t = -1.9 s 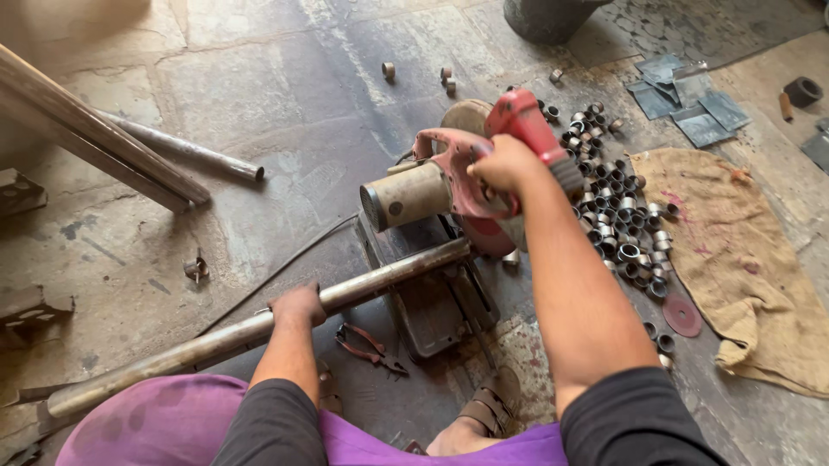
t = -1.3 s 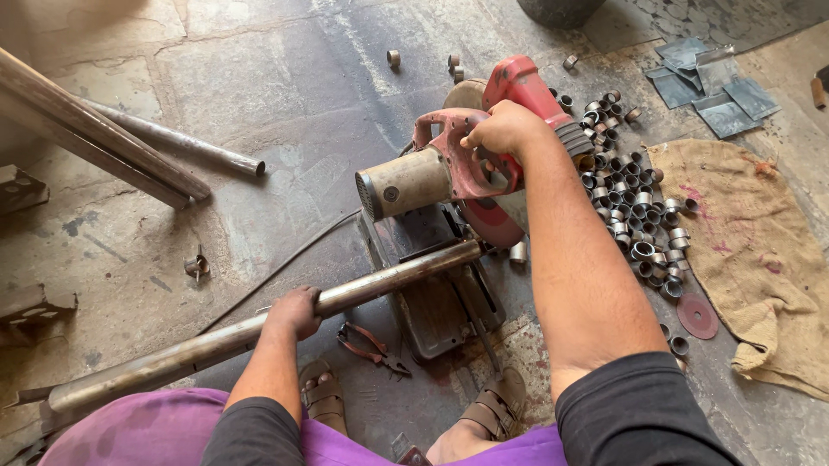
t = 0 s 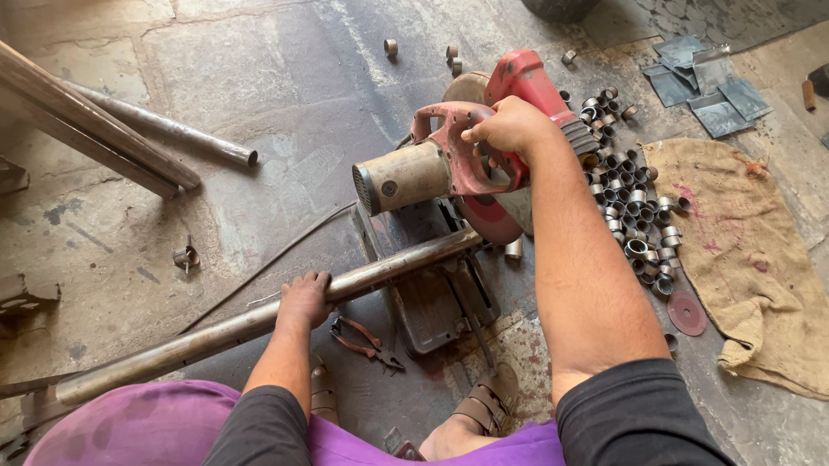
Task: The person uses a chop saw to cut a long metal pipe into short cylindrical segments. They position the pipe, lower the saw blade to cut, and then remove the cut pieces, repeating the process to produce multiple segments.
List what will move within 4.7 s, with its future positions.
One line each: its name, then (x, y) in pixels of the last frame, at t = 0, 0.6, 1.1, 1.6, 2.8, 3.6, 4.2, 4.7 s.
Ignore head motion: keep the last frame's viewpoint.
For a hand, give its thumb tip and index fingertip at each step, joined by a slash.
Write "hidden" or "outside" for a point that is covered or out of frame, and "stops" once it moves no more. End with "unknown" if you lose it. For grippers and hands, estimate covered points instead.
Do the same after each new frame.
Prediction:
red chop saw: (456, 164) (456, 175) (461, 187) (461, 185) (464, 189) (465, 195) stops
right hand: (468, 141)/(480, 136) (474, 159)/(486, 160) (476, 177)/(485, 177) (476, 176)/(489, 174) (476, 182)/(491, 180) (478, 190)/(492, 188) (479, 201)/(495, 189) (482, 207)/(499, 191)

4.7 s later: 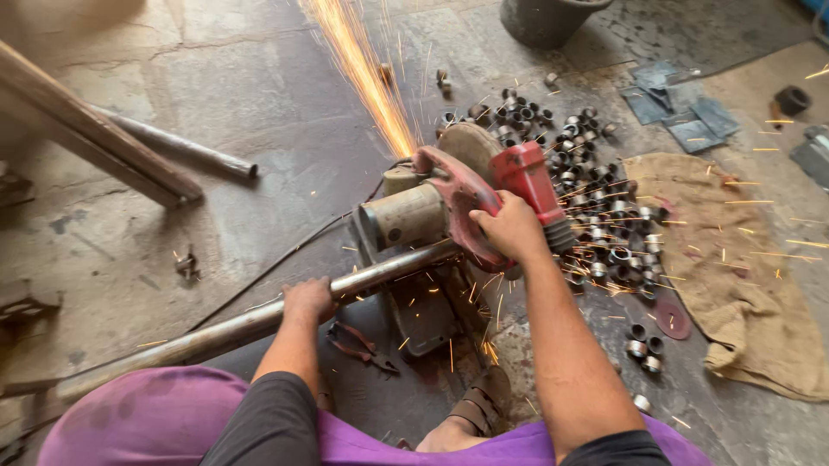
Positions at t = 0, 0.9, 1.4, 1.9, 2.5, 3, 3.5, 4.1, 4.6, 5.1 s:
long steel pipe: (266, 318) (268, 319) (272, 318) (272, 316) (271, 315) (271, 315) (275, 314) (282, 308) stops
red chop saw: (460, 208) (459, 218) (461, 221) (461, 222) (460, 223) (462, 227) (451, 171) (449, 176) (453, 193) (454, 193)
right hand: (474, 215)/(489, 201) (478, 229)/(493, 214) (479, 234)/(493, 219) (481, 236)/(494, 222) (482, 239)/(495, 224) (485, 242)/(498, 228) (466, 150)/(478, 151) (465, 156)/(475, 156) (469, 180)/(476, 181) (467, 181)/(476, 176)

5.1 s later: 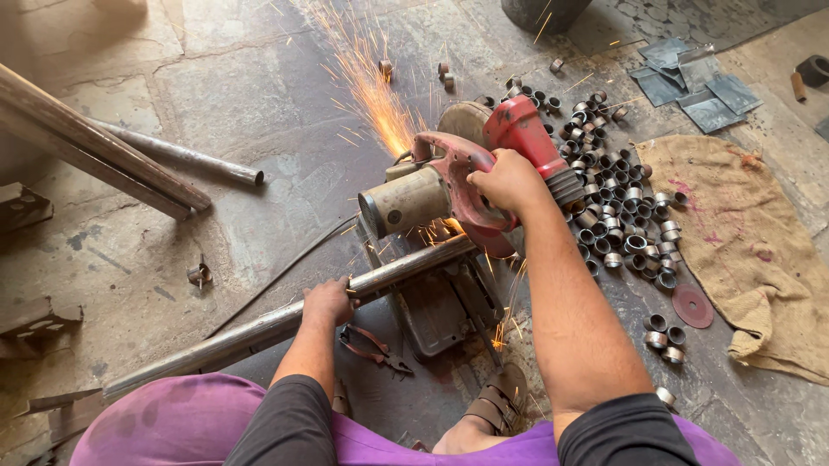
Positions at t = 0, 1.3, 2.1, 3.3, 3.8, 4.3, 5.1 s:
long steel pipe: (295, 315) (295, 317) (297, 315) (308, 305) (329, 287) stops
right hand: (471, 179)/(482, 174) (472, 190)/(487, 177) (475, 195)/(490, 181) (476, 205)/(490, 187) (476, 210)/(493, 190) (477, 213)/(495, 193) (478, 220)/(497, 198)

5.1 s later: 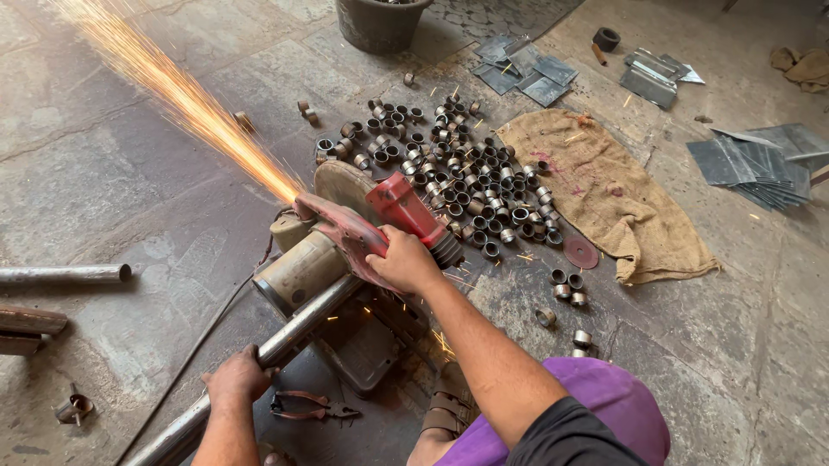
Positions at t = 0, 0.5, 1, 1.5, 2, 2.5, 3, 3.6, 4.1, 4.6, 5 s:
long steel pipe: (246, 369) (243, 377) (216, 414) (206, 424) (206, 428) (207, 421) (184, 438) (186, 416) (145, 454) (175, 431) (390, 321)
red chop saw: (348, 246) (349, 247) (352, 257) (332, 233) (324, 214) (323, 215) (318, 216) (313, 216) (308, 211) (307, 194) (307, 194)
left hand: (276, 371)/(257, 357) (279, 375)/(259, 356) (280, 381)/(261, 359) (262, 389)/(254, 364) (260, 395)/(255, 362) (269, 382)/(263, 349) (237, 405)/(235, 364) (261, 354)/(258, 317) (202, 405)/(214, 360) (222, 414)/(235, 360) (380, 351)/(385, 313)
right hand: (368, 260)/(380, 232) (370, 261)/(381, 233) (376, 271)/(384, 244) (340, 218)/(347, 205) (325, 193)/(335, 182) (323, 193)/(335, 177) (319, 190)/(335, 177) (313, 189)/(331, 181) (288, 163)/(304, 149) (372, 214)/(366, 179) (504, 354)/(498, 342)

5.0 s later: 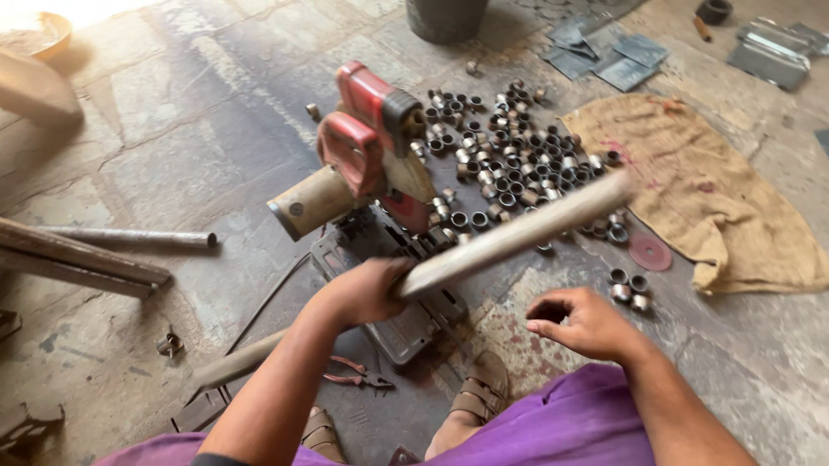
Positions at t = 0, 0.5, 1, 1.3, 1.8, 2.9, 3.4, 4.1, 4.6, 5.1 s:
long steel pipe: (414, 281) (557, 156) (602, 288) (571, 337) (566, 337) (525, 256) (507, 245) (539, 238) (530, 253) (535, 261)
left hand: (403, 307)/(412, 274) (579, 179)/(558, 127) (440, 280)/(434, 256) (410, 292)/(404, 275) (427, 287)/(423, 272) (387, 302)/(381, 288) (376, 307)/(370, 294) (373, 313)/(366, 300) stops
right hand: (524, 325)/(523, 317) (535, 218)/(541, 182) (591, 303)/(610, 285) (582, 364)/(601, 349) (522, 323)/(539, 311) (491, 247)/(509, 240) (444, 233)/(461, 224) (508, 226)/(530, 229) (480, 237)/(497, 230) (499, 250)/(517, 246)

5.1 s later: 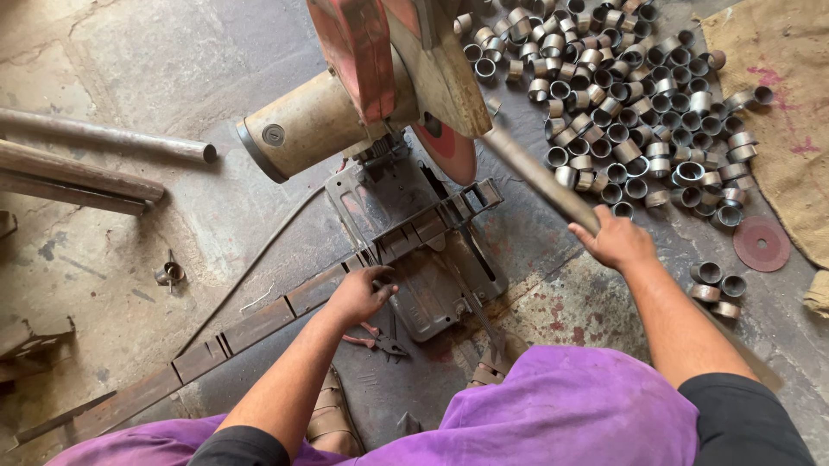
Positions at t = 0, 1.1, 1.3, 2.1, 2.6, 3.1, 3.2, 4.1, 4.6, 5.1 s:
long steel pipe: (619, 246) (639, 223) (662, 225) (663, 286) (626, 282) (713, 155) (754, 119) (359, 285) (304, 300) (309, 303)
left hand: (395, 290)/(390, 270) (388, 293)/(382, 273) (378, 296)/(376, 277) (382, 295)/(377, 275) (381, 292)/(378, 270) (433, 282)/(430, 258) (452, 284)/(450, 255) (351, 297)/(368, 265) (328, 304)/(325, 271) (336, 308)/(327, 274)
right hand: (573, 224)/(598, 219) (579, 188)/(608, 184) (614, 185)/(649, 187) (630, 266)/(662, 273) (599, 257)/(626, 262) (672, 219)/(712, 206) (672, 199)/(698, 185) (472, 367)/(472, 315) (483, 333)/(485, 288) (480, 333)/(480, 287)

